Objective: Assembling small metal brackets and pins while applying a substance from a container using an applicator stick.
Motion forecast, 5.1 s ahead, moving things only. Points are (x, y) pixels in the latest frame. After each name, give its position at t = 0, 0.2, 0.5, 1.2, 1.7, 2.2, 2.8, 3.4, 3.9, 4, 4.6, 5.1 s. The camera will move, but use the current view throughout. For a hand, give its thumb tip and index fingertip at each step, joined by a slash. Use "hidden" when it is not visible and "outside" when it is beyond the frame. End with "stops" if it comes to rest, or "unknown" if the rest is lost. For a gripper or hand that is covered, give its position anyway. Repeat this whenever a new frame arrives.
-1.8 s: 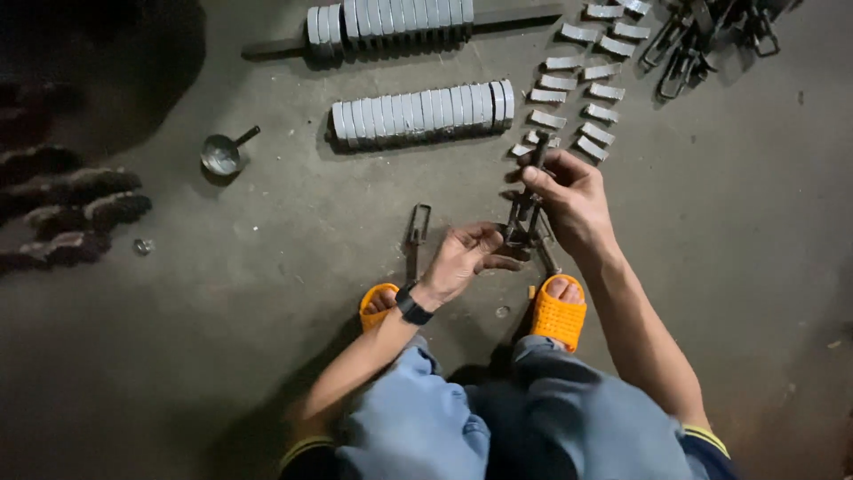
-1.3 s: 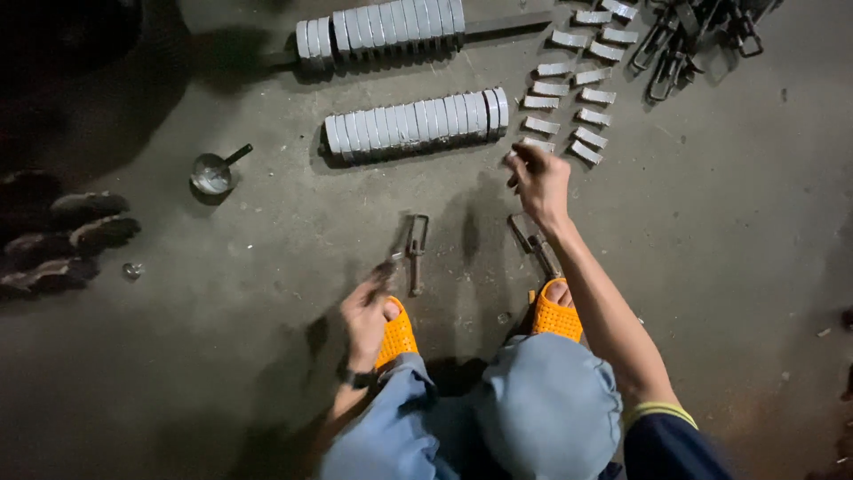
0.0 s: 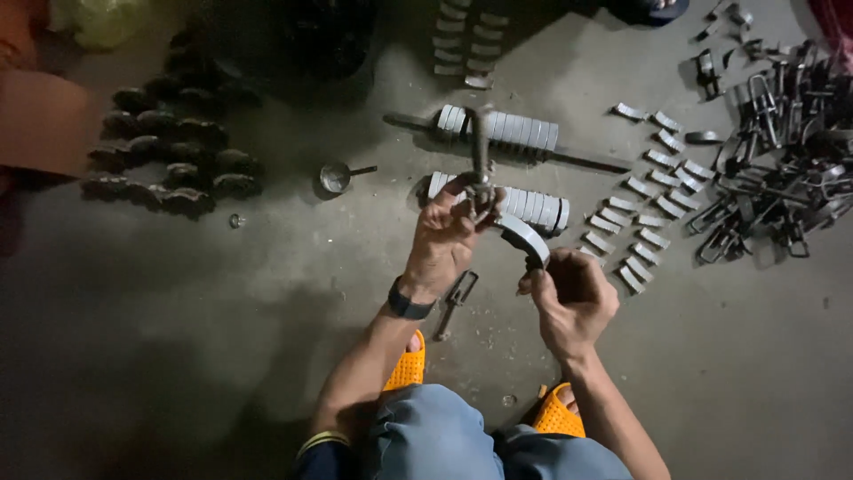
steel screw clamp with long bolt: (481, 167) (506, 179) (542, 204) (536, 241) (512, 267) (523, 260) (578, 262) (602, 306) (583, 270) (580, 262) (468, 258) (443, 300)
dark curved metal bracket: (477, 200) (489, 219) (484, 233) (506, 253) (498, 260) (499, 251) (527, 260) (544, 281) (544, 274) (545, 270) hidden hidden
curved silver lining strip: (521, 235) (510, 232) (488, 224) (508, 248) (499, 252) (499, 244) (522, 242) hidden hidden hidden hidden hidden
curved silver lining strip: (589, 255) (589, 255) (589, 255) (589, 255) (589, 255) (595, 253) (555, 276) (543, 269) (548, 263) (546, 257) (488, 280) (464, 317)
left hand: (472, 218)/(478, 171) (497, 235)/(492, 178) (507, 248)/(478, 192) (496, 237)/(514, 230) (489, 256)/(506, 244) (489, 250)/(507, 238) (524, 249)/(543, 232) (540, 281)/(544, 262) (541, 260)/(548, 265) (539, 254)/(549, 265) (467, 264)/(481, 256) (443, 300)/(447, 301)
right hand: (534, 266)/(543, 259) (520, 260)/(528, 251) (550, 237)/(549, 217) (524, 239)/(531, 213) (575, 266)/(591, 230) (583, 267)/(585, 263) (559, 288)/(571, 300) (544, 292)/(562, 291) (563, 270)/(587, 248) (569, 260)/(582, 237) (619, 287)/(627, 261) (780, 277)/(779, 272)

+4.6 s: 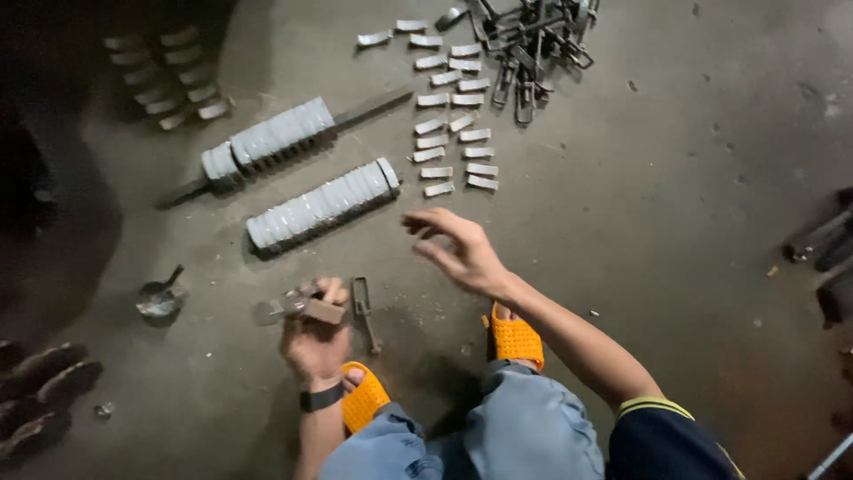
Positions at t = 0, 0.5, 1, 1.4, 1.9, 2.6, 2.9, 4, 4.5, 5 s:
steel screw clamp with long bolt: (291, 305) (307, 352) (303, 355) (309, 351) (296, 332) (317, 223) (322, 228) (292, 281) (312, 272) (309, 299)
curved silver lining strip: (323, 311) (344, 343) (343, 344) (346, 343) (315, 337) hidden hidden hidden hidden hidden
dark curved steel strip: hidden hidden (558, 83) (563, 210) (511, 164) (313, 282) (298, 281) (293, 271) (302, 273) (286, 284)
left hand: (293, 312)/(303, 292) (306, 353)/(314, 348) (305, 360)/(310, 346) (307, 357)/(315, 337) (291, 341)/(303, 326) (292, 265)/(299, 253) (298, 269)/(304, 263) (281, 269)/(286, 262) (299, 273)/(296, 269) (285, 288)/(287, 275)
right hand: (413, 243)/(405, 214) (564, 105)/(562, 101) (565, 85)/(564, 83) (545, 218)/(548, 202) (521, 173)/(513, 173) (317, 306)/(323, 282) (294, 300)/(299, 281) (223, 341)/(205, 274) (268, 299)/(265, 284) (263, 320)/(247, 306)

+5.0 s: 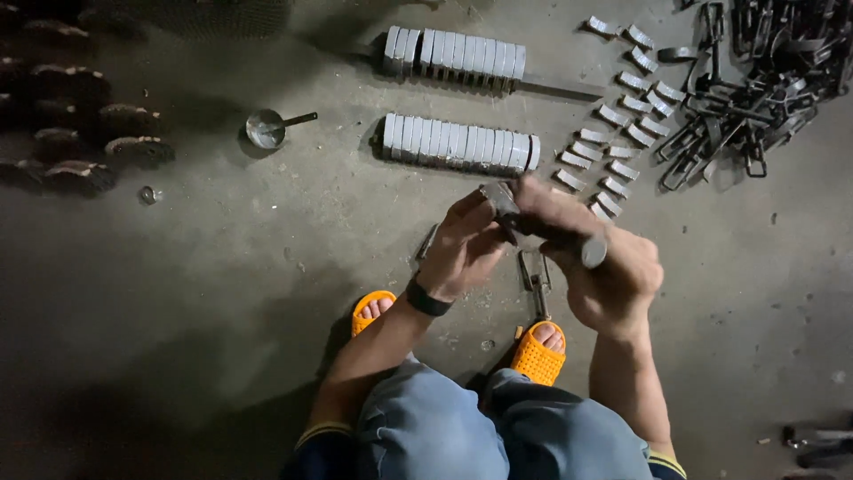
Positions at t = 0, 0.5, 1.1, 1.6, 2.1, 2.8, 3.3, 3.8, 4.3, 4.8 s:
steel screw clamp with long bolt: (549, 235) (559, 241) (546, 242) (550, 245) (558, 261) (550, 253) (541, 253) stops
dark curved metal bracket: hidden hidden (510, 225) (518, 219) (544, 227) (533, 231) (524, 231) (519, 234) (527, 235) (525, 237)
left hand: (494, 207)/(510, 197) (501, 212)/(512, 206) (527, 237)/(530, 218) (533, 228)/(538, 216) (560, 237)/(559, 227) (529, 251)/(538, 221) (518, 247)/(535, 213) (515, 252)/(528, 220) (520, 252)/(539, 217) (517, 255)/(535, 218)
right hand: (528, 230)/(527, 209) (544, 259)/(566, 228) (568, 245)/(582, 280) (559, 267)/(567, 266) (560, 273)/(558, 286) (560, 267)/(559, 270) (555, 268)/(554, 274) (549, 266)/(557, 263) (553, 265)/(547, 286) (556, 267)/(550, 288)

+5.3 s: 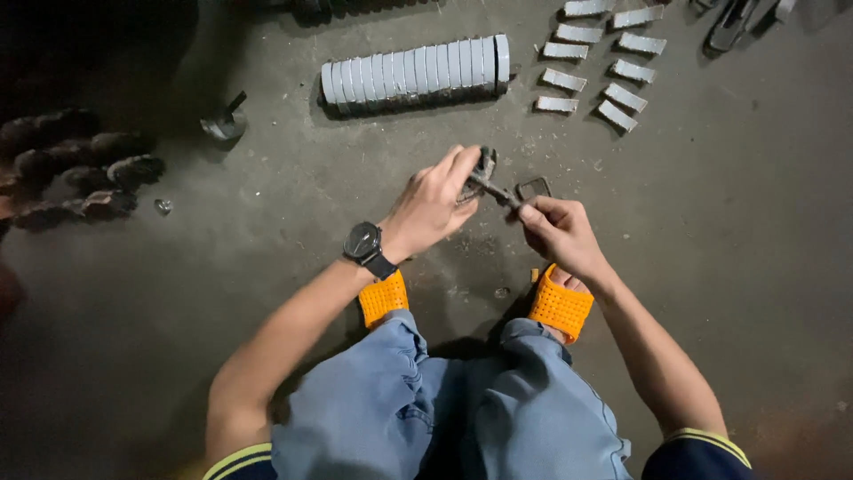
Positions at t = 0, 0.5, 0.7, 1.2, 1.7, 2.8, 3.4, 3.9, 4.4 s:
steel screw clamp with long bolt: (504, 196) (502, 201) (491, 180) (505, 206) (495, 190) (481, 219) (514, 197) (401, 232) (379, 259)
dark curved metal bracket: (476, 175) (476, 177) (458, 160) (475, 189) (463, 170) (454, 199) (505, 145) (414, 200) (413, 233)
steel screw clamp with wide loop: (534, 193) (534, 193) (534, 193) (534, 193) (534, 193) (534, 193) (534, 193) (525, 205) (594, 258)
left hand: (470, 201)/(480, 156) (474, 206)/(477, 161) (466, 187)/(459, 141) (474, 207)/(478, 158) (464, 196)/(468, 146) (457, 219)/(462, 174) (488, 194)/(477, 150) (400, 202)/(403, 199) (396, 220)/(417, 221)
right hand: (520, 208)/(522, 233) (516, 208)/(519, 237) (512, 201)/(519, 191) (527, 219)/(531, 233) (514, 211)/(520, 195) (497, 232)/(502, 251) (523, 217)/(511, 243) (513, 222)/(535, 211) (592, 292)/(576, 235)

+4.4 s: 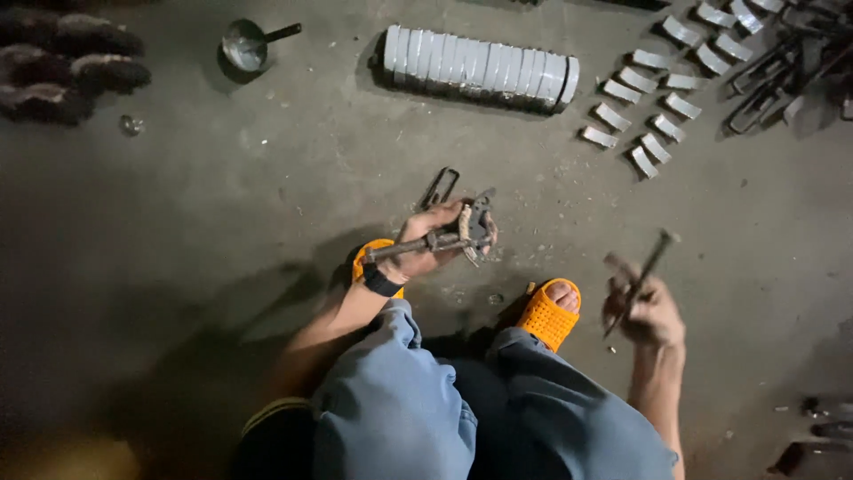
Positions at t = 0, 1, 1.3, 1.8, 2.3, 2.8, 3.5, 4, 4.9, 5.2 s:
steel screw clamp with long bolt: (433, 243) (470, 267) (474, 265) (487, 254) (534, 224) (496, 234) (319, 245) (463, 254) (536, 257) (517, 244)
dark curved metal bracket: (477, 224) (525, 247) (525, 249) (515, 216) (513, 185) (478, 197) (358, 247) (457, 232) (520, 234) (509, 228)
steel screw clamp with wide loop: (640, 283) (611, 273) (605, 272) (662, 267) (584, 252) (561, 256) (547, 219) stops
steel screw clamp with narrow loop: (439, 192) (439, 192) (439, 192) (439, 192) (439, 192) (439, 192) (422, 196) (576, 258) (585, 308) (552, 276)
left hand: (462, 207)/(483, 213) (515, 231)/(524, 221) (514, 231)/(522, 220) (506, 212)/(508, 211) (525, 210)/(528, 139) (470, 217)/(485, 202) (378, 260)/(368, 263) (456, 248)/(461, 234) (521, 250)/(540, 230) (519, 248)/(520, 226)
right hand: (626, 313)/(607, 258) (623, 263)/(617, 245) (599, 270)/(601, 251) (625, 260)/(619, 258) (536, 255)/(532, 254) (540, 266)/(547, 250) (432, 191)/(442, 185) (559, 251)/(545, 202) (563, 339)/(552, 316) (530, 302)/(530, 290)

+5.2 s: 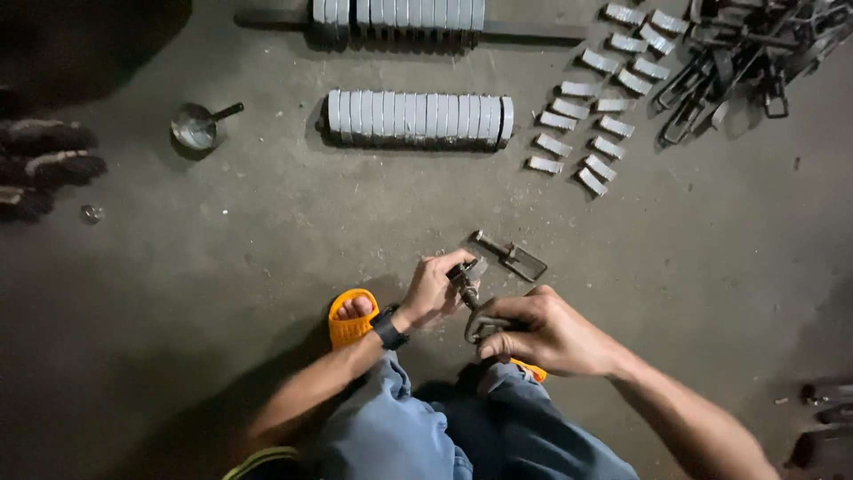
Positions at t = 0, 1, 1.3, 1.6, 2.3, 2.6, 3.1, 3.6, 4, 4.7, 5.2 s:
steel screw clamp with long bolt: (468, 291) (480, 237) (483, 244) (505, 231) (506, 245) (513, 236) (506, 252) (464, 280) (483, 310) (485, 316) (491, 306)
dark curved metal bracket: (465, 272) (451, 215) (455, 219) (491, 191) (501, 213) (484, 205) (494, 216) (457, 260) (481, 293) (484, 300) hidden
steel screw clamp with narrow loop: (490, 327) (609, 280) (519, 269) (544, 277) (530, 293) (549, 281) (540, 294) (568, 284) (504, 334) (480, 357) (476, 340)
small dark metal piece: hidden hidden hidden hidden (450, 265) (420, 234) hidden hidden hidden hidden hidden
left hand: (478, 290)/(475, 269) (448, 233)/(453, 189) (444, 240)/(457, 202) (459, 231)/(439, 180) (461, 272)/(459, 261) (431, 243)/(432, 236) (483, 235)/(483, 211) (472, 292)/(463, 269) (478, 323)/(485, 301) (484, 314)/(489, 298) (474, 310)/(496, 286)
right hand: (474, 355)/(476, 341) (579, 294)/(574, 276) (492, 269)/(502, 252) (512, 256)/(521, 281) (519, 278)/(507, 297) (520, 265)/(522, 269) (513, 280)/(517, 269) (551, 278)/(548, 242) (489, 364)/(515, 354) (491, 358)/(494, 363) (484, 324)/(495, 323)

